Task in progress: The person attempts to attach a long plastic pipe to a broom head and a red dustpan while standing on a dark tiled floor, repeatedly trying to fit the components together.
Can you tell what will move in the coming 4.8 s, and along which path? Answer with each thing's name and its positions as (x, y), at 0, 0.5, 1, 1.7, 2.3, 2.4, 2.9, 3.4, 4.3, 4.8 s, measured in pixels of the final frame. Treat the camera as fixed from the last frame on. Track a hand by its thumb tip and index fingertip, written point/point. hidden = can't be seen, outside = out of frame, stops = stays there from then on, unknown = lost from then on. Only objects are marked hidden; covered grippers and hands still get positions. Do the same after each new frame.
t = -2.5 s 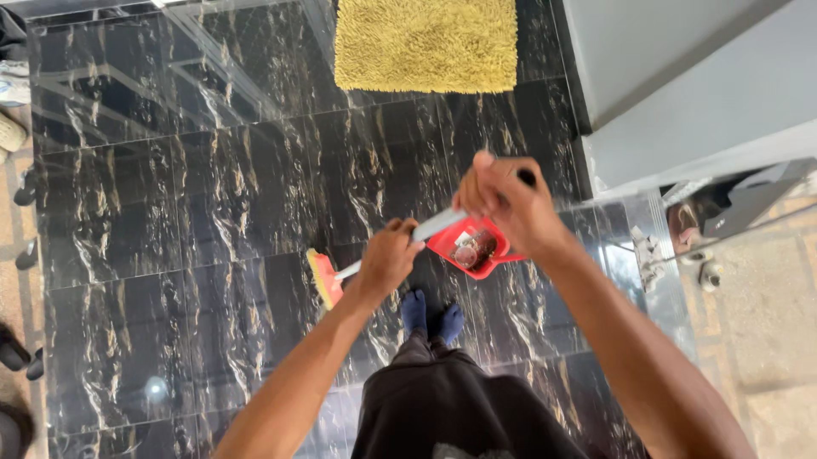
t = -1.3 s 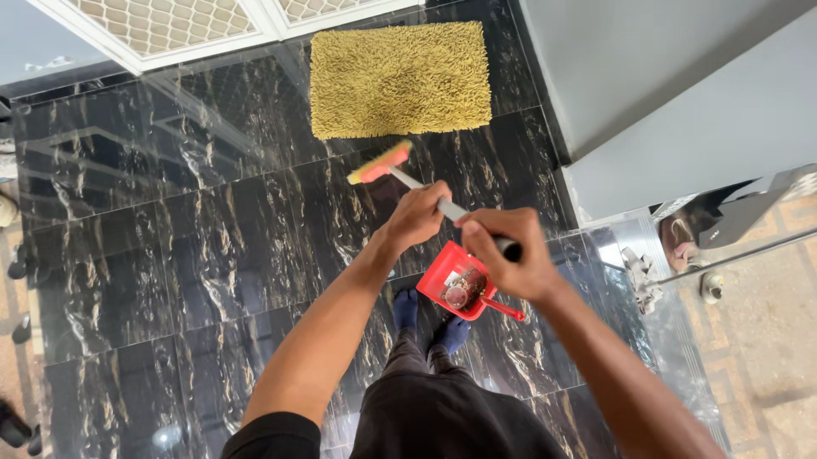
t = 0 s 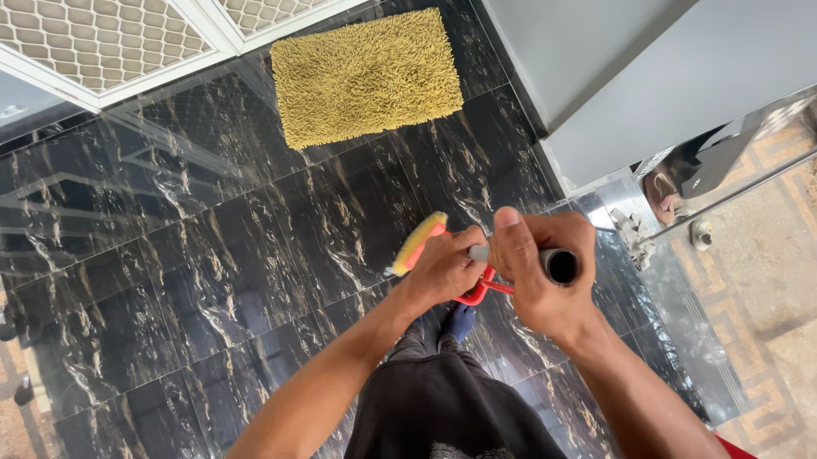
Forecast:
broom with grey handle and pink-yellow head: (460, 252) (444, 243) (492, 259) (470, 227) (419, 201) (420, 195) (439, 159) (473, 179) (492, 183) (494, 146)
left hand: (488, 255)/(480, 247) (468, 245)/(455, 239) (511, 257)/(502, 252) (493, 235)/(487, 229) (441, 215)/(440, 209) (440, 211)/(439, 205) (452, 182)/(456, 177) (486, 210)/(488, 203) (484, 200)/(486, 198) (500, 174)/(495, 159)
right hand: (509, 209)/(522, 273) (493, 243)/(491, 260) (543, 255)/(565, 284) (604, 246)/(597, 265) (509, 196)/(510, 236) (506, 188)/(509, 227) (502, 179)/(498, 205) (573, 192)/(567, 229) (561, 166)/(537, 190) (574, 151)/(548, 190)

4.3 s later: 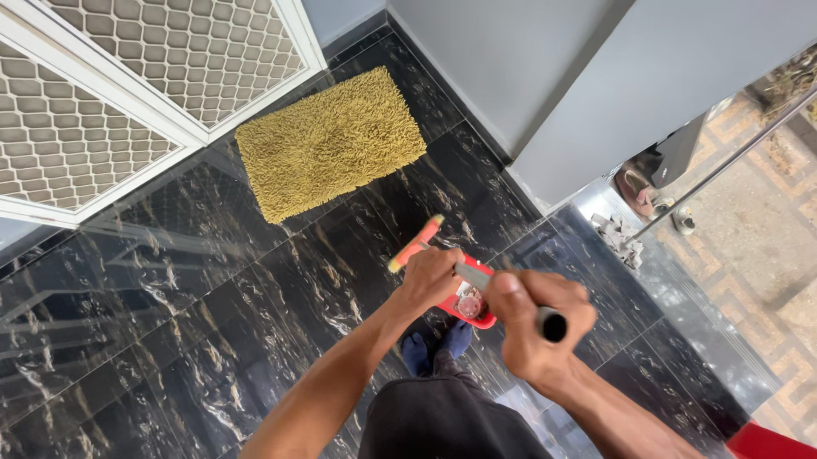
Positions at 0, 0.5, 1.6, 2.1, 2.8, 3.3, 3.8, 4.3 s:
broom with grey handle and pink-yellow head: (457, 268) (453, 222) (496, 289) (477, 278) (515, 272) (460, 213) (479, 197) (504, 164)
left hand: (458, 268)/(460, 265) (470, 234)/(461, 220) (515, 294)/(503, 285) (490, 279)/(475, 276) (529, 277)/(511, 277) (474, 233)/(467, 224) (488, 213)/(483, 205) (511, 187)/(505, 181)
right hand: (506, 278)/(491, 299) (521, 239)/(508, 275) (599, 240)/(580, 300) (574, 241)/(566, 302) (643, 221)/(627, 280) (593, 201)/(584, 257) (597, 176)/(578, 233) (602, 154)/(577, 191)

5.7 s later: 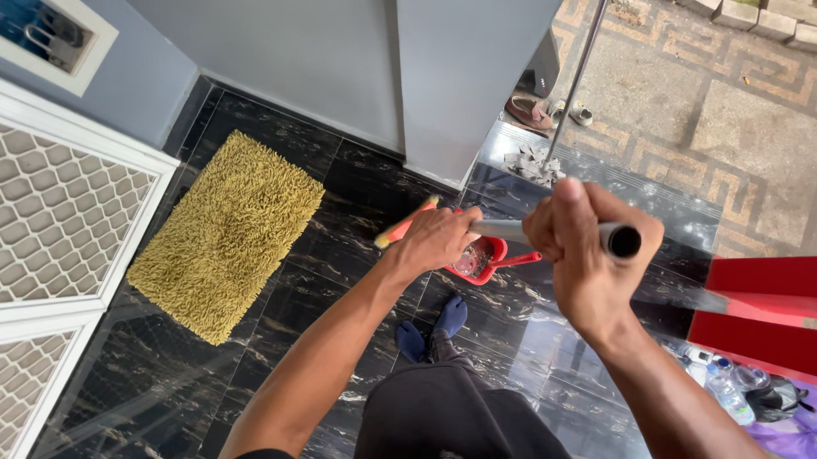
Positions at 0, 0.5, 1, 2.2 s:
right hand: (572, 184)/(548, 239) (502, 248)/(512, 264) (492, 278)/(515, 279) (550, 249)/(550, 278)

